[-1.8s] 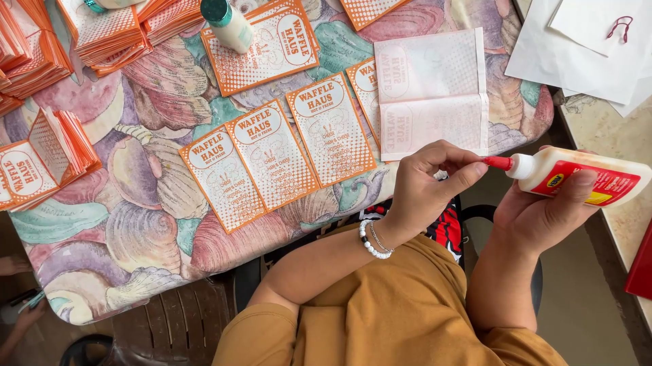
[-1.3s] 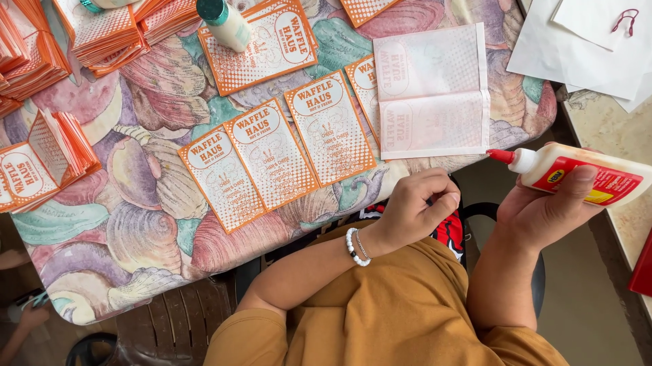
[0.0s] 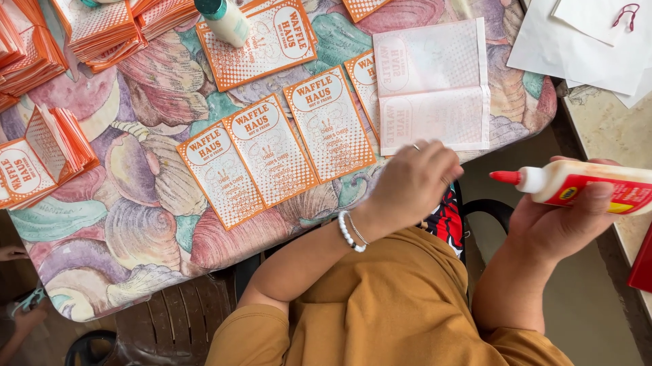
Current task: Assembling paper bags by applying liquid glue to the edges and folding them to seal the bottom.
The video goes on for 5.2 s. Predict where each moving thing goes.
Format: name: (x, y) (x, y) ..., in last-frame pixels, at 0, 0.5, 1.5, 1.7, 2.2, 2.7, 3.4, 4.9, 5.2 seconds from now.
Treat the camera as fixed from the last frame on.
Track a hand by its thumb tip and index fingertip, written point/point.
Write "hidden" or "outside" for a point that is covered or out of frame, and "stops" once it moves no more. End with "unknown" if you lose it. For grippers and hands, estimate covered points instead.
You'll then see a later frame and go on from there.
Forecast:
white glue bottle with red nozzle: (589, 187) (537, 177) (452, 160) (455, 158) (457, 159) (475, 157) (460, 161) (539, 146) (515, 152)
left hand: (464, 169)/(450, 172) (489, 189)/(469, 186) (409, 154)/(417, 134) (405, 154)/(415, 134) (407, 151)/(415, 136) (408, 151)/(415, 135) (406, 151)/(414, 135) stops

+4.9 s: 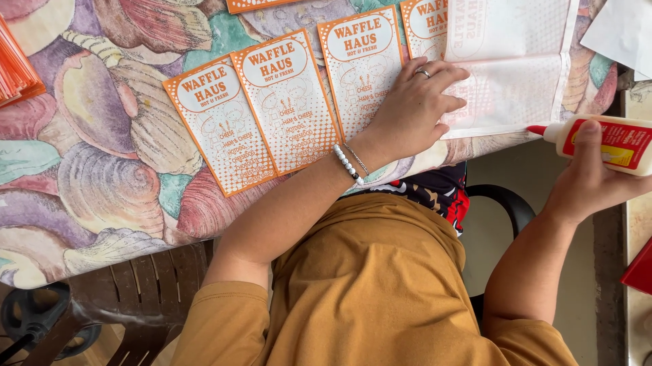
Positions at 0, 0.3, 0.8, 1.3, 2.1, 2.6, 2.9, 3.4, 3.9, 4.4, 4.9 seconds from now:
white glue bottle with red nozzle: (605, 142) (576, 146) (593, 148) (604, 145) (651, 154) outside outside outside outside stops
orange and white Waffle Haus paper bag: (506, 58) (506, 58) (506, 58) (506, 58) (506, 58) (506, 58) (504, 62) (493, 62) (539, 106) (485, 131) (517, 165)
left hand: (445, 125)/(457, 112) (444, 124)/(457, 111) (442, 123)/(459, 109) (442, 123)/(457, 110) (439, 124)/(459, 109) (441, 127)/(459, 108) (477, 88)/(494, 49) (475, 55)/outside (582, 82)/(520, 92) (509, 106)/(544, 49) (526, 145)/(527, 116)
right hand: (597, 120)/(639, 132) (563, 122)/(595, 138) (584, 127)/(625, 147) (592, 121)/(625, 134) (645, 129)/outside outside outside outside outside (539, 128)/(590, 126) (560, 142)/outside

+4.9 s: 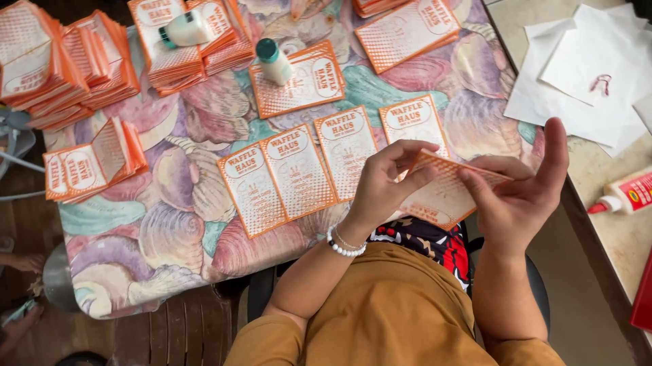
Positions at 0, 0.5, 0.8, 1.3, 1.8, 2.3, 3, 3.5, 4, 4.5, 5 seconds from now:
orange and white Waffle Haus paper bag: (448, 190) (408, 202) (407, 207) (403, 215) (378, 204) (373, 195) (378, 194) (381, 195) (401, 189) (412, 182) (416, 195)
left hand: (436, 170)/(434, 153) (379, 183)/(377, 178) (374, 190)/(372, 184) (369, 191)/(372, 189) (372, 198)/(372, 196) (345, 178)/(348, 178) (343, 168)/(343, 164) (345, 173)/(347, 172) (375, 179)/(375, 179) (354, 171)/(354, 165) (351, 174)/(353, 169)
right hand: (465, 169)/(558, 127) (445, 194)/(539, 156) (447, 195)/(546, 160) (449, 200)/(538, 158) (385, 195)/(388, 193) (455, 180)/(453, 182) (412, 163)/(450, 131) (419, 163)/(452, 134) (431, 199)/(475, 137) (469, 169)/(512, 139) (479, 174)/(530, 145)

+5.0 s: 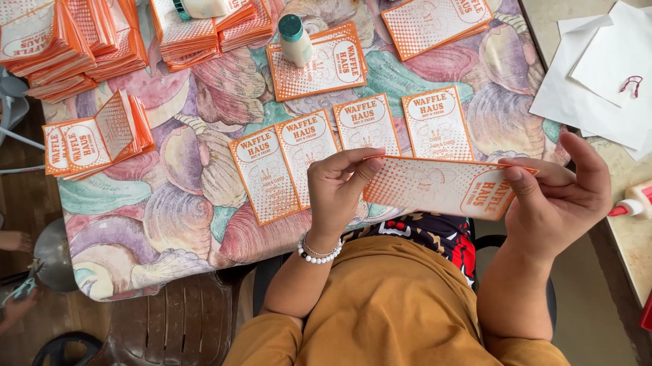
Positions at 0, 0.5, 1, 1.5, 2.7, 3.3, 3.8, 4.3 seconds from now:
white glue bottle with red nozzle: (640, 200) (640, 200) (640, 200) (640, 200) (640, 200) (640, 200) (640, 200) (645, 185)
orange and white Waffle Haus paper bag: (444, 186) (446, 186) (405, 171) (403, 160) (504, 97) stops
orange and white Waffle Haus paper bag: (438, 127) (438, 127) (438, 127) (438, 127) (438, 127) (441, 141) (470, 134) (453, 130)
left hand: (379, 161)/(380, 155) (382, 163)/(382, 160) (400, 158)/(405, 163) (360, 133)/(365, 139) (443, 168)/(444, 174) (436, 179)/(434, 178) (432, 161)/(412, 129) (435, 152)/(465, 143)
right hand: (510, 167)/(568, 140) (516, 164)/(570, 141) (408, 161)/(413, 157) (531, 183)/(525, 186) (544, 138)/(551, 126) (462, 168)/(472, 140) (503, 143)/(509, 113) (649, 144)/outside

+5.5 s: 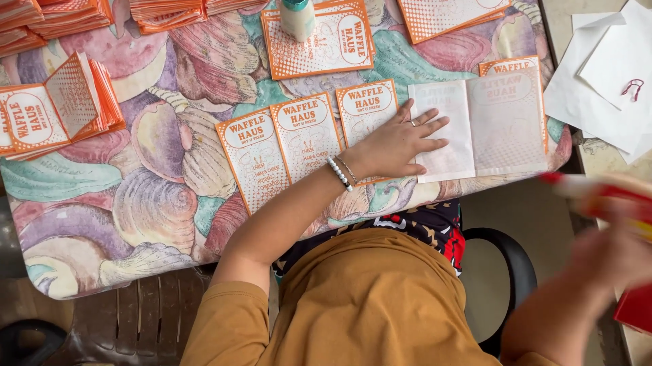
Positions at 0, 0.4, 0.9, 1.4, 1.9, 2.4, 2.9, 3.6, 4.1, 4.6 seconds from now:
white glue bottle with red nozzle: hidden (460, 178) (461, 182) (473, 182) (490, 181) (491, 184) (486, 184) (521, 181) (530, 183) (535, 186)

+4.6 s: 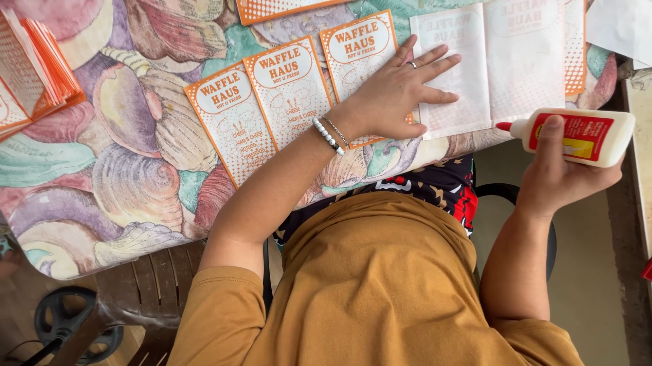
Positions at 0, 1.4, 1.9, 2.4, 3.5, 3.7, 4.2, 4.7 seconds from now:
white glue bottle with red nozzle: (573, 135) outside outside (509, 119) (495, 118) (494, 118) (487, 121) (515, 121)
orange and white Waffle Haus paper bag: (488, 64) (496, 63) (493, 32) (489, 37) stops
left hand: (421, 127)/(456, 102) (468, 84)/(480, 80) (480, 102)/(478, 67) (437, 109)/(457, 84) (429, 108)/(454, 84) stops
right hand: (557, 116)/(573, 130) outside outside (493, 104)/(506, 124) (476, 102)/(493, 119) (475, 102)/(493, 121) (471, 106)/(491, 124) (497, 103)/(526, 113)

